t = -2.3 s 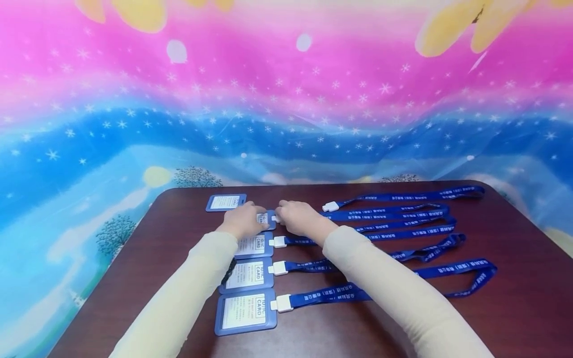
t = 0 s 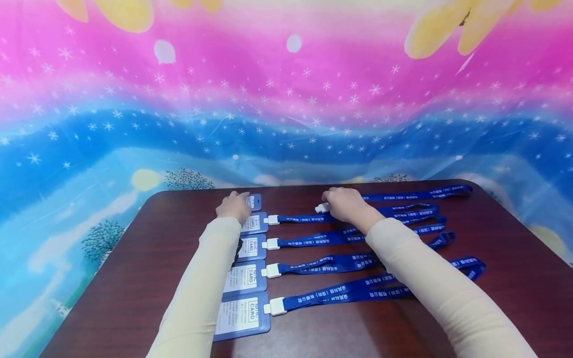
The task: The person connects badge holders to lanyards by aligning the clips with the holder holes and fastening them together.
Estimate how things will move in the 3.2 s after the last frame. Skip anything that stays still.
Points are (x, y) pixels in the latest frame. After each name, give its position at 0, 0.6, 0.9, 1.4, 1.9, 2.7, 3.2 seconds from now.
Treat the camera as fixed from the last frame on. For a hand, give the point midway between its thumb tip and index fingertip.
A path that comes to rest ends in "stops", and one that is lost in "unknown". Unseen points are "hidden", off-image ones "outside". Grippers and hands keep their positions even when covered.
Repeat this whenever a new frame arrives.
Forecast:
blue lanyard with white clip: (397, 197) (390, 197) (380, 197) (363, 199) (350, 199) (346, 198) (345, 198)
right hand: (328, 204) (319, 206) (308, 205) (290, 205) (276, 203) (271, 202) (271, 201)

